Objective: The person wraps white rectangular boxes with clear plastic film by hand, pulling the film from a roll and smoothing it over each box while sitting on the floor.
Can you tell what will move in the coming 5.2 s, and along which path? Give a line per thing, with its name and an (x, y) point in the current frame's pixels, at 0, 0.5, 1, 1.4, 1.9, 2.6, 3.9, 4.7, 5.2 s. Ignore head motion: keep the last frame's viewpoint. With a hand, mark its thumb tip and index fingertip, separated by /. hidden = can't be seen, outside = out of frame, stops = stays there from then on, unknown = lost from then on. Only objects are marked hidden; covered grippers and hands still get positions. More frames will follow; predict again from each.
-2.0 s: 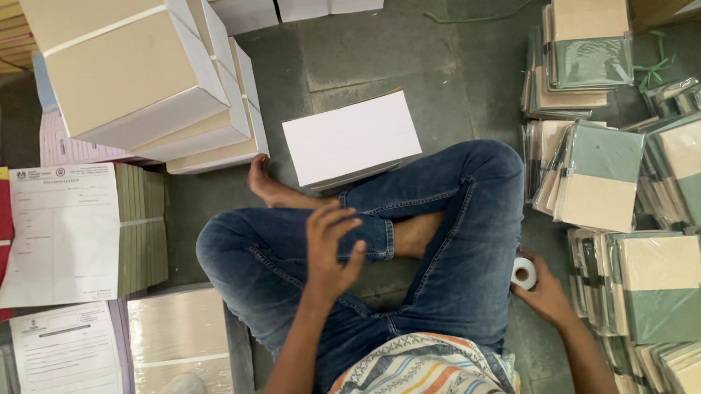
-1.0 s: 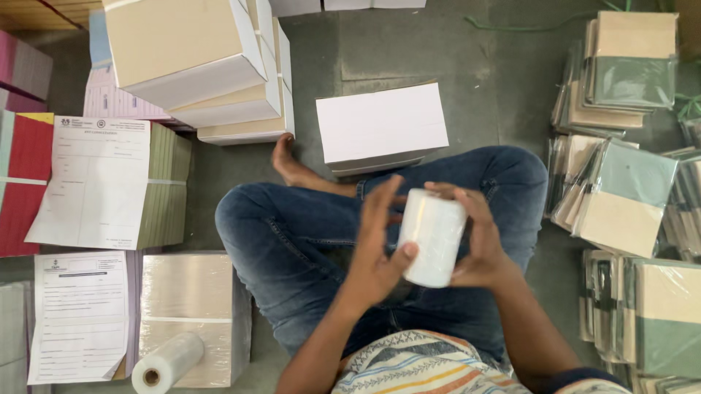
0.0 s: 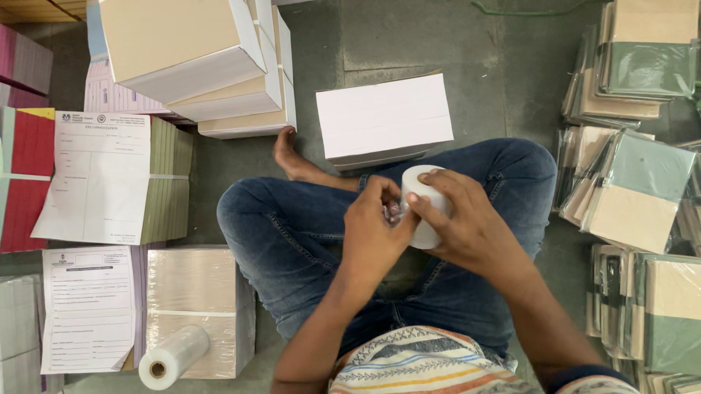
short roll of clear plastic film: (425, 205) (426, 201) (433, 199) (497, 66) (479, 78) (477, 123) (388, 179) (411, 185) (365, 198)
left hand: (415, 205)/(396, 199) (385, 191)/(376, 206) (366, 202)/(358, 219) (207, 91)/(208, 99) (244, 117)/(247, 123) (370, 155)/(325, 128) (390, 168)/(316, 148) (390, 184)/(329, 161) (374, 206)/(320, 172)
right hand: (416, 240)/(410, 198) (422, 237)/(403, 198) (424, 228)/(408, 214) (501, 102)/outside (482, 85)/(467, 44) (474, 127)/(461, 80) (433, 177)/(476, 138) (341, 167)/(353, 171) (344, 168)/(349, 162)

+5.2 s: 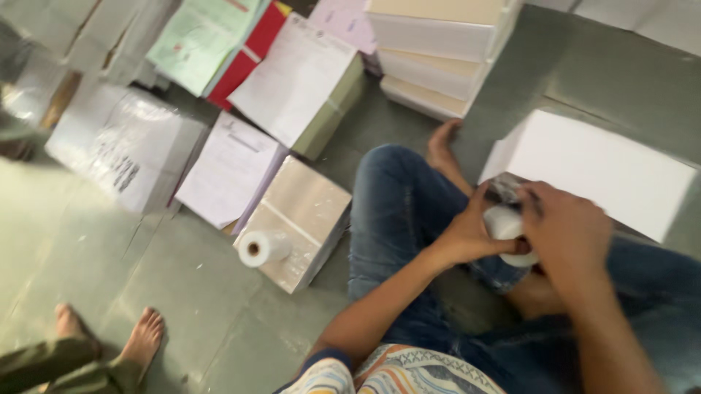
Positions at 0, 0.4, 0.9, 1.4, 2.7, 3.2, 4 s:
short roll of clear plastic film: (508, 231) (479, 153) (524, 95) (593, 109) outside (560, 247) (526, 238)
white rectangular box with beige sides: (597, 175) (597, 175) (597, 175) (597, 175) (619, 185) stops
left hand: (516, 244)/(476, 179) (488, 151)/(471, 122) (534, 91)/(520, 92) (605, 102)/(597, 108) (644, 242)/outside (642, 241)/outside (537, 238)/(519, 222)
right hand: (521, 194)/(526, 191) (543, 209)/(538, 204) (541, 207)/(539, 202) (601, 193)/(623, 170) outside (570, 251)/(625, 257) (556, 212)/(631, 143)

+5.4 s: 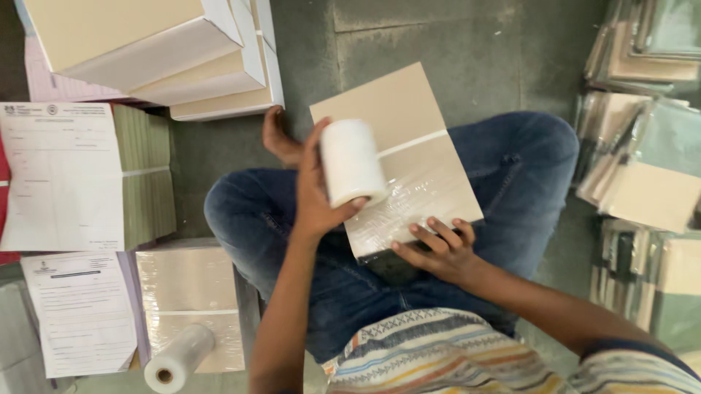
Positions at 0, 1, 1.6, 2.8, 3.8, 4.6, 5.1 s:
short roll of clear plastic film: (353, 163) (486, 146) (470, 158) hidden (462, 121) outside (329, 10)
white rectangular box with beige sides: (396, 161) (399, 173) (394, 176) (378, 82) (366, 89) (360, 108) (351, 115)
left hand: (365, 200)/(325, 123) (443, 215)/(409, 147) (415, 197)/(398, 155) (354, 138)/(290, 45) (416, 122)/(401, 35) (418, 139)/(400, 53) (334, 8)/(342, 19)
right hand: (403, 250)/(393, 248) (495, 181)/(457, 101) (439, 163)/(429, 114) (447, 128)/(478, 25) (469, 142)/(449, 106) outside outside/(338, 3)

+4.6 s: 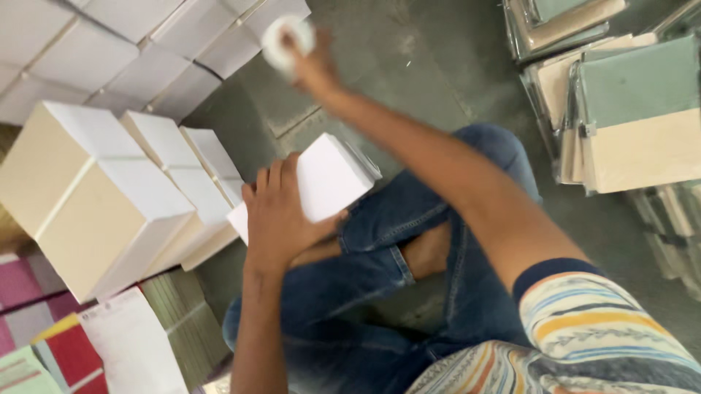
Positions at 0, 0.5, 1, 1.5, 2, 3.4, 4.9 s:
short roll of clear plastic film: (288, 45) (248, 123) (237, 208) (313, 260) (333, 236) (327, 83) (234, 185)
left hand: (344, 216)/(294, 155) (244, 128)/(263, 122) (233, 209)/(242, 197) (313, 263)/(293, 235) (326, 236)/(313, 228) (362, 195)/(309, 128) (231, 186)/(239, 173)
right hand: (286, 37)/(310, 29) (241, 102)/(260, 105) (290, 251)/(224, 203) (294, 252)/(235, 203) (340, 242)/(351, 203) (322, 85)/(341, 61) (306, 234)/(249, 180)

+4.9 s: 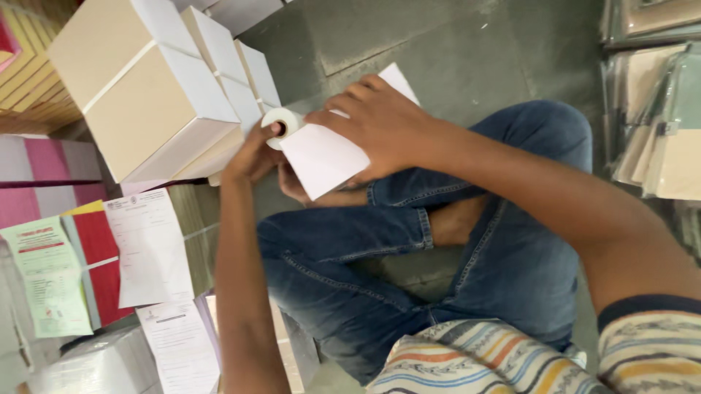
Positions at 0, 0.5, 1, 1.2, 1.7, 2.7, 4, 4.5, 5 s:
short roll of clear plastic film: (282, 127) (280, 180) (364, 214) (373, 203) (365, 212) (362, 48) (278, 110) (292, 216) (353, 197)
white rectangular box with beige sides: (350, 134) (355, 131) (351, 137) (354, 137) (354, 137) (353, 137) (363, 137) (354, 137) (335, 145)
left hand: (279, 127)/(288, 116) (272, 173)/(275, 140) (352, 211)/(362, 199) (361, 194)/(333, 181) (322, 210)/(288, 197) (418, 150)/(366, 87) (278, 109)/(251, 72) (293, 196)/(288, 151) (384, 172)/(372, 139)
right hand: (353, 188)/(310, 118) (360, 190)/(318, 120) (350, 191)/(307, 117) (359, 191)/(338, 134) (360, 214)/(368, 181) (359, 50)/(367, 31) (360, 80)/(373, 80) (373, 81)/(384, 87) (345, 87)/(370, 111)

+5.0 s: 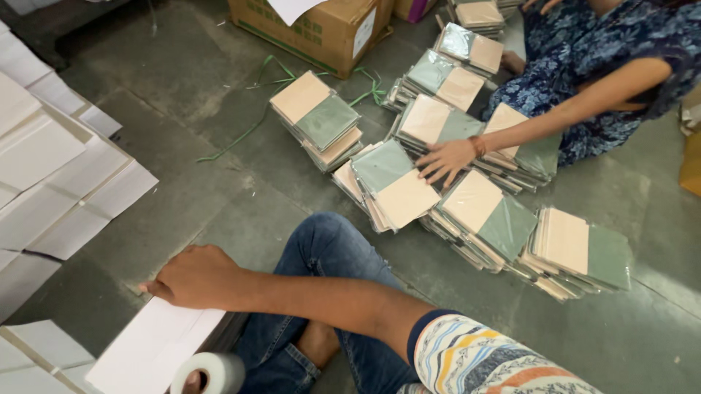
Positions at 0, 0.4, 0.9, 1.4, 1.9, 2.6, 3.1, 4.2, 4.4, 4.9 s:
short roll of clear plastic film: (208, 375) (203, 378) (204, 383) (281, 289) (244, 225) (205, 292) (212, 269) (197, 282) (180, 276) (177, 270)
white rectangular box with beige sides: (164, 341) (165, 335) (165, 335) (179, 322) (175, 324) (178, 324) (160, 336) stops
left hand: (223, 331)/(201, 313) (231, 334)/(212, 318) (211, 356)/(197, 346) (164, 386)/(138, 387) (156, 392)/(132, 392) (160, 389)/(133, 391) (200, 334)/(138, 319) (218, 339)/(140, 304) (190, 304)/(141, 279) (189, 298)/(135, 272)
right hand: (145, 289)/(182, 293) (226, 356)/(239, 352) (212, 391)/(203, 362) (280, 302)/(272, 271) (243, 230)/(240, 215) (225, 329)/(200, 262) (217, 306)/(223, 236) (180, 325)/(204, 260) (182, 321)/(200, 251) (192, 260)/(167, 249)

